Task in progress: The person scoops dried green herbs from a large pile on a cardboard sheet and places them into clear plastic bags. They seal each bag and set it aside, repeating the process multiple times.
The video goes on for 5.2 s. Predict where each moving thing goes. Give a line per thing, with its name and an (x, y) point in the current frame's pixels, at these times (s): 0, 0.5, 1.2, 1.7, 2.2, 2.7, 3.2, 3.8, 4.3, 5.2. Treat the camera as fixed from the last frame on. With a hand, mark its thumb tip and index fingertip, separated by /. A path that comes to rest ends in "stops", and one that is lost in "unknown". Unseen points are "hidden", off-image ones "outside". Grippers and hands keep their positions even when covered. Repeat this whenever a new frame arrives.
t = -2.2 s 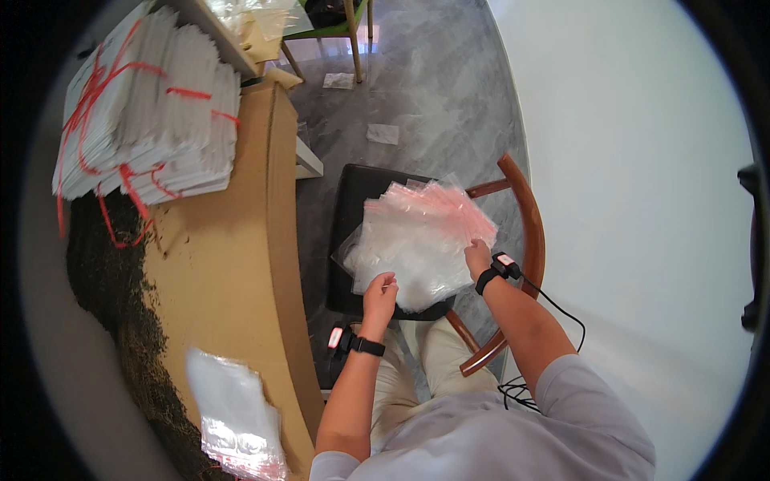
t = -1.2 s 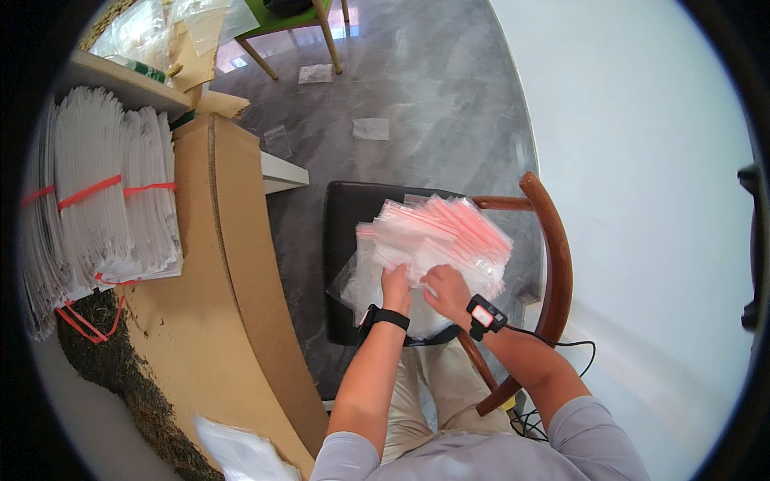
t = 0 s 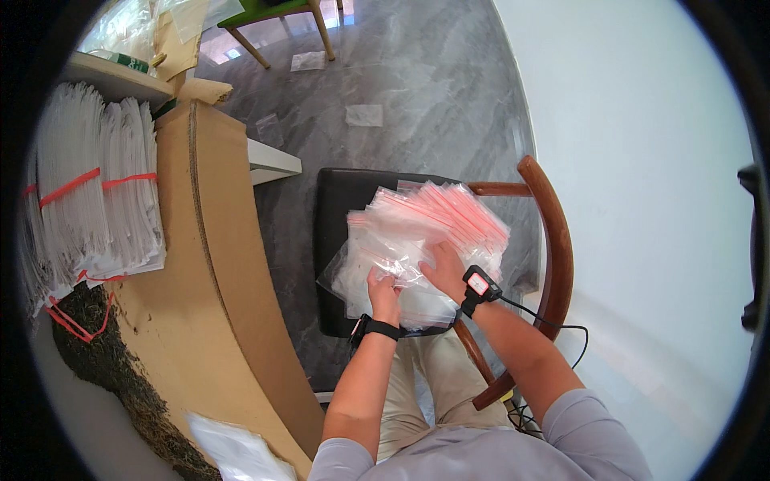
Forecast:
bunch of clear zip bags with red seals: (399, 260) (401, 272) (389, 277) (379, 286) (376, 282) (345, 312) (404, 264) (418, 251) (437, 263) outside
left hand: (391, 275)/(375, 265) (381, 260)/(381, 255) (375, 297)/(380, 289) (366, 299)/(369, 293) (368, 302)/(369, 293) (331, 348)/(331, 339) (397, 277)/(396, 268) (420, 270)/(419, 264) (464, 313)/(457, 301) outside
right hand: (423, 263)/(428, 243) (426, 275)/(425, 272) (395, 281)/(394, 263) (405, 284)/(401, 278) (410, 230)/(413, 203) (415, 227)/(417, 209) (447, 249)/(452, 234) (429, 302)/(425, 287) (448, 298)/(433, 298) (284, 417)/(245, 375)

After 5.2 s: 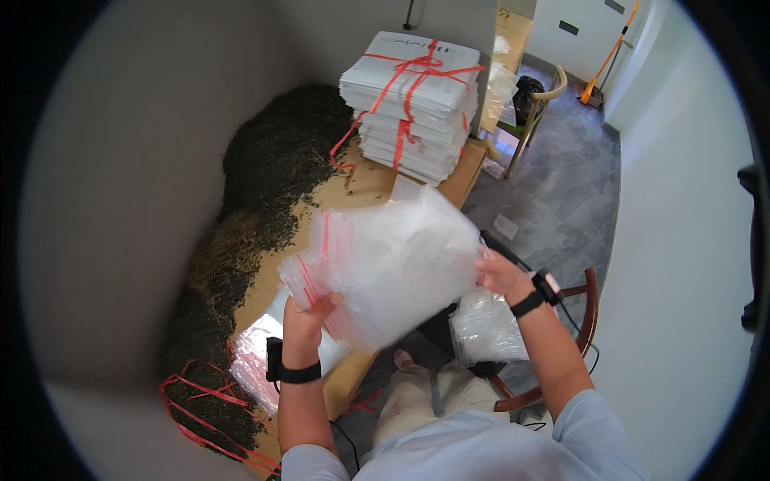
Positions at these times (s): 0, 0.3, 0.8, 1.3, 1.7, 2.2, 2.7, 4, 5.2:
bunch of clear zip bags with red seals: (392, 265) (365, 235) (379, 240) (336, 236) (336, 252) (330, 256) (282, 222) (289, 346) (287, 349)
left hand: (337, 295)/(330, 271) (314, 277)/(309, 263) (346, 276)/(342, 264) (321, 262)/(319, 247) (334, 261)/(331, 245) (324, 253)/(316, 237) (231, 245)/(223, 221) (268, 364)/(237, 358) (284, 349)/(267, 329)
right hand: (478, 262)/(455, 247) (424, 239)/(422, 211) (418, 246)/(422, 220) (413, 211)/(422, 171) (339, 261)/(313, 214) (322, 243)/(317, 227) (349, 203)/(343, 186) (330, 320)/(322, 295) (347, 362)/(314, 333)

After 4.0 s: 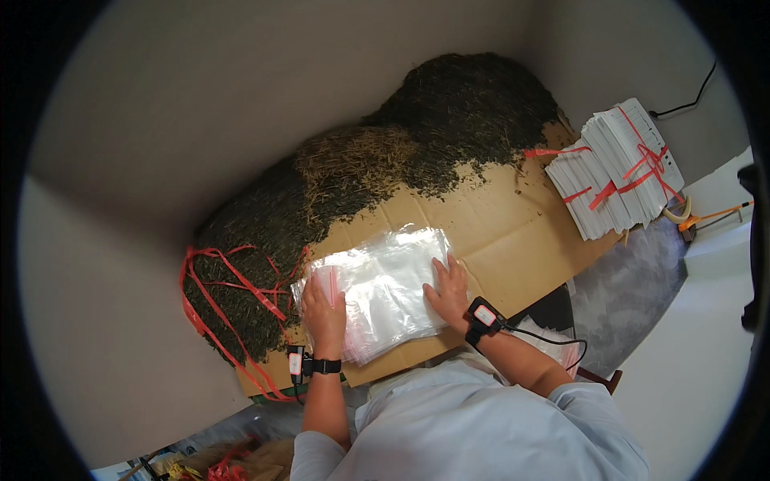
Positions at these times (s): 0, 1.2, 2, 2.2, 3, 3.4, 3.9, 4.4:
left hand: (342, 296)/(313, 273) (376, 293)/(371, 265) (344, 318)/(313, 296) (345, 317)/(311, 295) (347, 321)/(343, 299) (396, 323)/(406, 301) (517, 354)/(517, 349) (521, 360)/(517, 356)
right hand: (428, 287)/(438, 261) (419, 333)/(408, 292) (442, 285)/(453, 251) (427, 288)/(436, 259) (431, 278)/(442, 254) (482, 304)/(487, 288) (542, 374)/(549, 371) (546, 371)/(565, 371)

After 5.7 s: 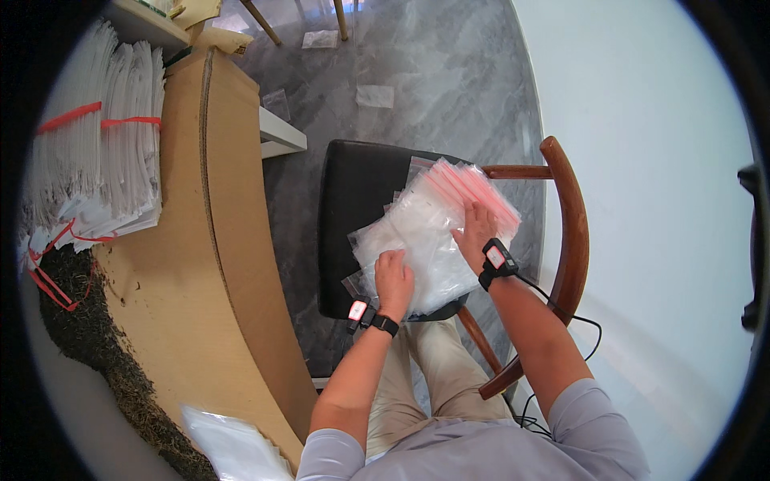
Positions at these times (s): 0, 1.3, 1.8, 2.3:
bunch of clear zip bags with red seals: (431, 240) (427, 239) (432, 241) (465, 282)
left hand: (410, 271)/(403, 252) (365, 259)/(363, 254) (359, 262)/(357, 259) (366, 292)/(364, 287)
right hand: (456, 231)/(467, 200) (478, 213)/(486, 185) (479, 229)/(483, 217) (557, 289)/(556, 248)

